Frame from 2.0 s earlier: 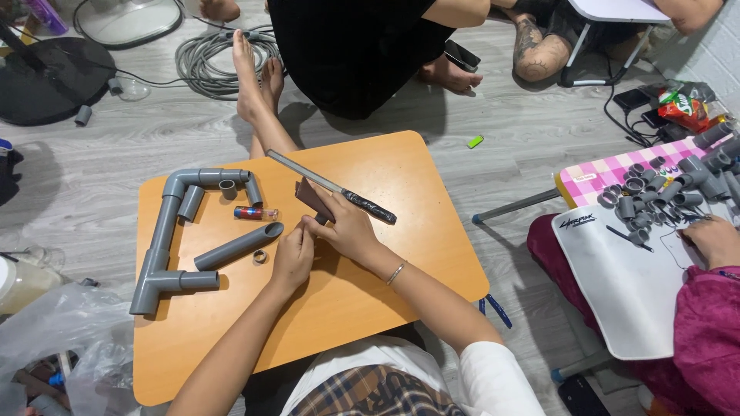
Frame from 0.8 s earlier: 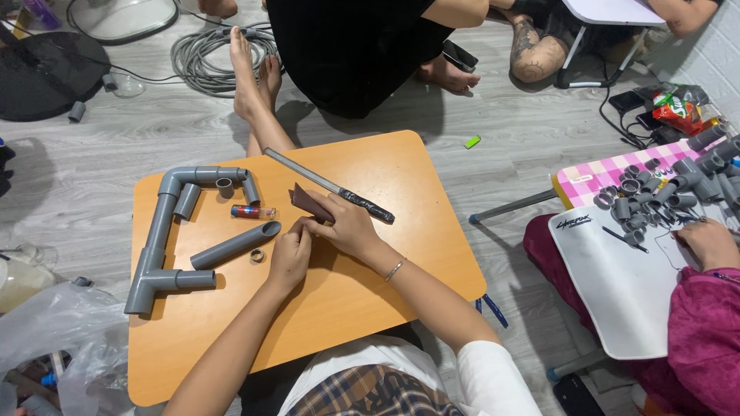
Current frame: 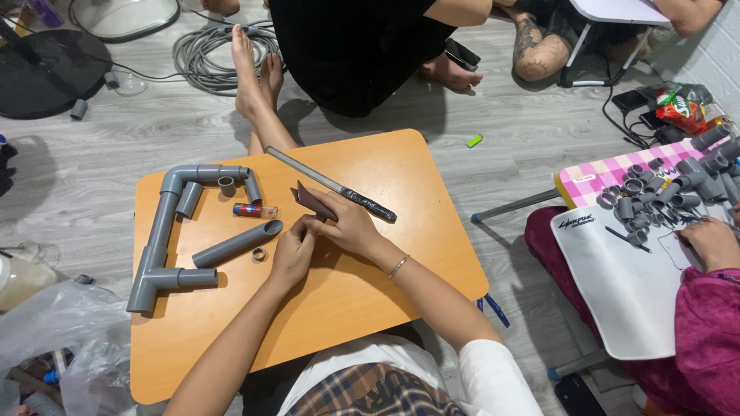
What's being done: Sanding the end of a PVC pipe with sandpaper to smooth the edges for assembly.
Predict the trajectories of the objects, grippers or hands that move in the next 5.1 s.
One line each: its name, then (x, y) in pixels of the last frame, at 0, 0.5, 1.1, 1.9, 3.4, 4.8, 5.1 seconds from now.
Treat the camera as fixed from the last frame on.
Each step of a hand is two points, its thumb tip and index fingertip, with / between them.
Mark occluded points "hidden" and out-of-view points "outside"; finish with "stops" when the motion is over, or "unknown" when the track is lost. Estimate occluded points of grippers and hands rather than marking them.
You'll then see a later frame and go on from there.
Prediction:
left hand: (312, 222)/(323, 229) (315, 223)/(324, 233) (313, 221)/(325, 225) (312, 218)/(323, 233) (309, 222)/(321, 238) (302, 219)/(316, 237) (296, 219)/(307, 239)
right hand: (305, 223)/(305, 190) (304, 219)/(302, 190) (305, 216)/(298, 191) (310, 226)/(306, 194) (324, 199)/(310, 199) (323, 202)/(308, 208) (326, 204)/(313, 207)

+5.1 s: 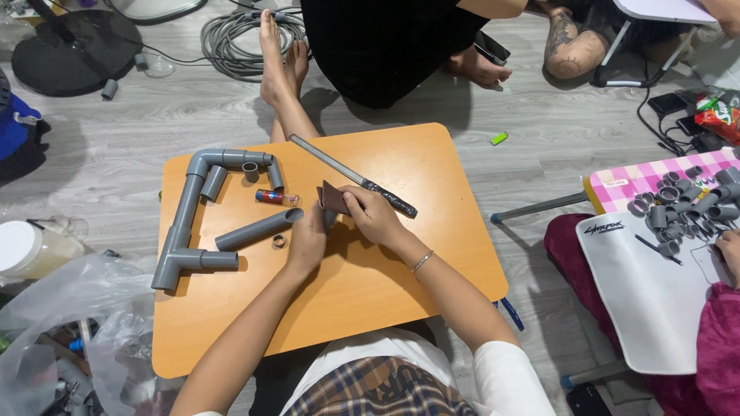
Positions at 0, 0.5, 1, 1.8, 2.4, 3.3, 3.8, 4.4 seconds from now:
short gray PVC pipe piece: (330, 217) (328, 219) (329, 219) (331, 220) (338, 223) (343, 226) (349, 230) (351, 238)
left hand: (317, 207)/(327, 228) (317, 206)/(327, 231) (315, 205)/(330, 225) (317, 206)/(332, 227) (327, 210)/(338, 228) (329, 214)/(330, 244) (338, 223)/(337, 242) (342, 226)/(330, 254)
right hand: (348, 193)/(335, 196) (349, 195)/(334, 195) (346, 199)/(328, 199) (342, 196)/(324, 200) (344, 198)/(325, 200) (342, 200)/(322, 201) (348, 198)/(330, 202) (339, 202)/(322, 212)

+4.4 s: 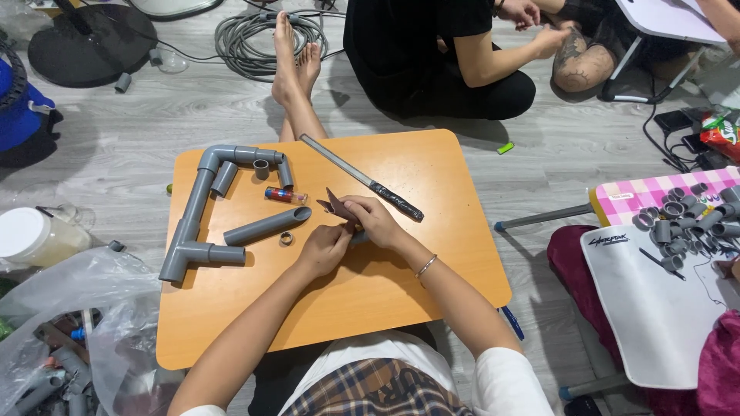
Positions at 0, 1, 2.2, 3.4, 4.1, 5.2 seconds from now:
right hand: (347, 201)/(330, 210) (357, 203)/(343, 191) (351, 226)/(340, 205) (356, 209)/(346, 198) (354, 205)/(350, 196) (354, 212)/(341, 209)

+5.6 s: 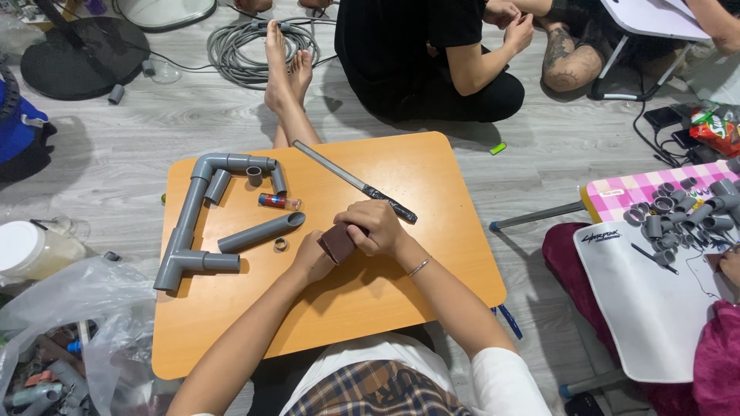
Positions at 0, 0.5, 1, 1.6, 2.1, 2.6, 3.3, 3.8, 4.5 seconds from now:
folded brown sandpaper: (338, 240) (337, 233) (339, 229) stops
right hand: (348, 227)/(336, 222) (348, 222)/(334, 217) (349, 217)/(336, 215) (350, 217)/(337, 215) stops

